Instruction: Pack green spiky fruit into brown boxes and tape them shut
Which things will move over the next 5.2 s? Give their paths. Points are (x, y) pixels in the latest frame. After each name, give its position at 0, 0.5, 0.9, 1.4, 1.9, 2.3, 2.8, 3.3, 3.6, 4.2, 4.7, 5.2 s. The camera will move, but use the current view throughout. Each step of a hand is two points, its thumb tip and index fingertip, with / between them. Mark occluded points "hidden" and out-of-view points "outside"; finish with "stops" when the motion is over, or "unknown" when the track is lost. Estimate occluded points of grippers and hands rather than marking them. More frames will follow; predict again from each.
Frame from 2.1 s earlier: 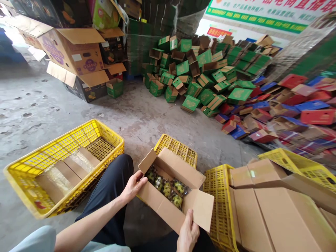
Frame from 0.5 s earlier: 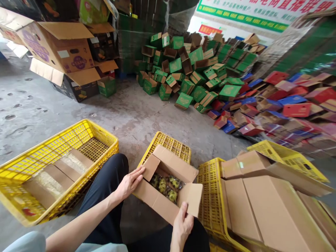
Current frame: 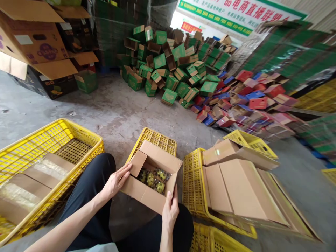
small brown cardboard box: (154, 179) (152, 179) (152, 179) (152, 179) (153, 175) (154, 173) (154, 174) (155, 174) (155, 173) (154, 173) (156, 173) (154, 175)
left hand: (129, 173)/(132, 165) (129, 173)/(132, 165) (129, 173)/(132, 165) (128, 170)/(132, 164) (125, 161)/(132, 163) (131, 169)/(132, 166) (132, 167)/(129, 154) (134, 170)/(134, 154) (133, 169)/(134, 153) (134, 167)/(133, 153) (134, 167)/(135, 155) (134, 168)/(134, 156)
right hand: (170, 191)/(174, 186) (166, 193)/(174, 184) (165, 194)/(173, 183) (173, 196)/(173, 184) (170, 198)/(173, 181) (171, 193)/(171, 183) (170, 192)/(170, 186) (170, 191)/(174, 183) (169, 188)/(172, 179) (173, 181)/(181, 171) (177, 174)/(184, 167) (183, 178)/(183, 171)

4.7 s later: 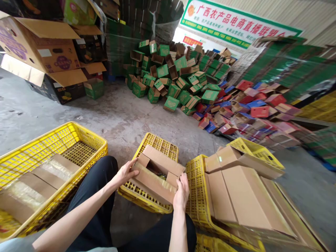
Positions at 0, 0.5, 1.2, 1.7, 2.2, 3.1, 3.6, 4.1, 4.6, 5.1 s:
left hand: (137, 171)/(137, 159) (136, 171)/(137, 160) (135, 166)/(141, 149) (135, 166)/(143, 152) (135, 166)/(143, 156) (137, 165)/(139, 162) (137, 165)/(137, 161) (137, 165)/(137, 161) unknown
right hand: (178, 179)/(185, 172) (184, 183)/(185, 176) (183, 184)/(183, 177) (181, 185)/(183, 178) (181, 189)/(181, 182) (179, 187)/(179, 185) (179, 188)/(178, 186) (179, 187)/(177, 186) (178, 186)/(176, 186) (176, 186)/(176, 187)

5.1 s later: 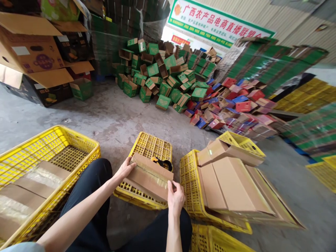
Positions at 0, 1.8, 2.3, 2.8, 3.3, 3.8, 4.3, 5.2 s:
right hand: (170, 180)/(171, 181) (166, 176)/(173, 176) (169, 174)/(173, 170) (169, 181)/(173, 178) (167, 181)/(177, 178) (139, 189)/(150, 168) (140, 191)/(147, 168) (141, 189)/(147, 165)

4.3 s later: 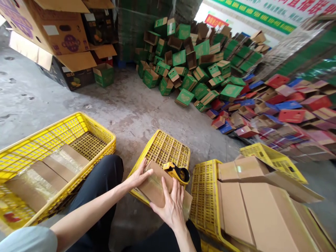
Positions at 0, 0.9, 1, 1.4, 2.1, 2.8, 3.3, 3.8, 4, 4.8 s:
left hand: (152, 170)/(148, 159) (154, 178)/(151, 160) (154, 182)/(153, 163) (151, 183)/(152, 164) (152, 176)/(151, 164) (154, 176)/(152, 163) (155, 175)/(153, 162) (153, 180)/(152, 159) (155, 181)/(153, 159) (151, 201)/(153, 175)
right hand: (153, 201)/(163, 177) (154, 199)/(164, 176) (152, 202)/(163, 177) (178, 203)/(188, 189) (190, 204)/(190, 195) (187, 204)/(193, 195) (156, 208)/(165, 178) (160, 201)/(164, 177) (160, 199)/(163, 176) (172, 200)/(192, 190)

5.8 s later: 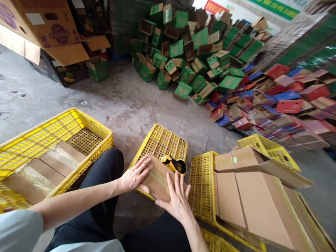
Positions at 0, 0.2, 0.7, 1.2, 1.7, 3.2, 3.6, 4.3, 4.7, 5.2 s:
small brown cardboard box: (161, 183) (161, 183) (160, 182) (166, 186) (164, 186) (161, 180) (162, 179) (164, 189) (164, 186) (163, 189)
yellow tape dispenser: (174, 165) (174, 165) (174, 165) (174, 165) (174, 165) (174, 165) (174, 165) (174, 165) (174, 162) (173, 175)
right hand: (158, 198)/(168, 174) (158, 197)/(167, 173) (156, 197)/(168, 174) (192, 188)/(188, 180) (175, 186)/(186, 177) (161, 195)/(165, 171) (161, 195)/(165, 172) (176, 171)/(179, 164) (173, 165)/(176, 163) (176, 171)/(172, 169)

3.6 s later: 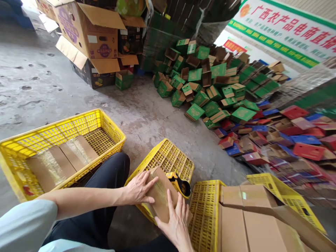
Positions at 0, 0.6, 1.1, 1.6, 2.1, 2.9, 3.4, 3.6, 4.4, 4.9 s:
small brown cardboard box: (165, 197) (166, 208) (166, 205) (165, 208) (164, 207) (157, 206) stops
yellow tape dispenser: (179, 185) (179, 185) (178, 182) (179, 195) (172, 194) (171, 192) (168, 189) (169, 189) (167, 189) (170, 194)
left hand: (154, 206)/(157, 178) (151, 213)/(155, 180) (152, 212)/(157, 179) (152, 213)/(157, 179) (152, 204)/(158, 178) (164, 177)/(160, 176) (161, 175)/(158, 173) (160, 176)/(157, 173) (160, 173)/(155, 171) (147, 162)/(141, 160)
right hand: (161, 215)/(169, 190) (180, 193)/(183, 185) (177, 185)/(179, 183) (185, 191)/(178, 189) (174, 194)/(170, 192) (172, 190)/(169, 189) (169, 185)/(168, 190) (168, 184)/(169, 189) (165, 183)/(168, 190) (167, 188)/(172, 197)

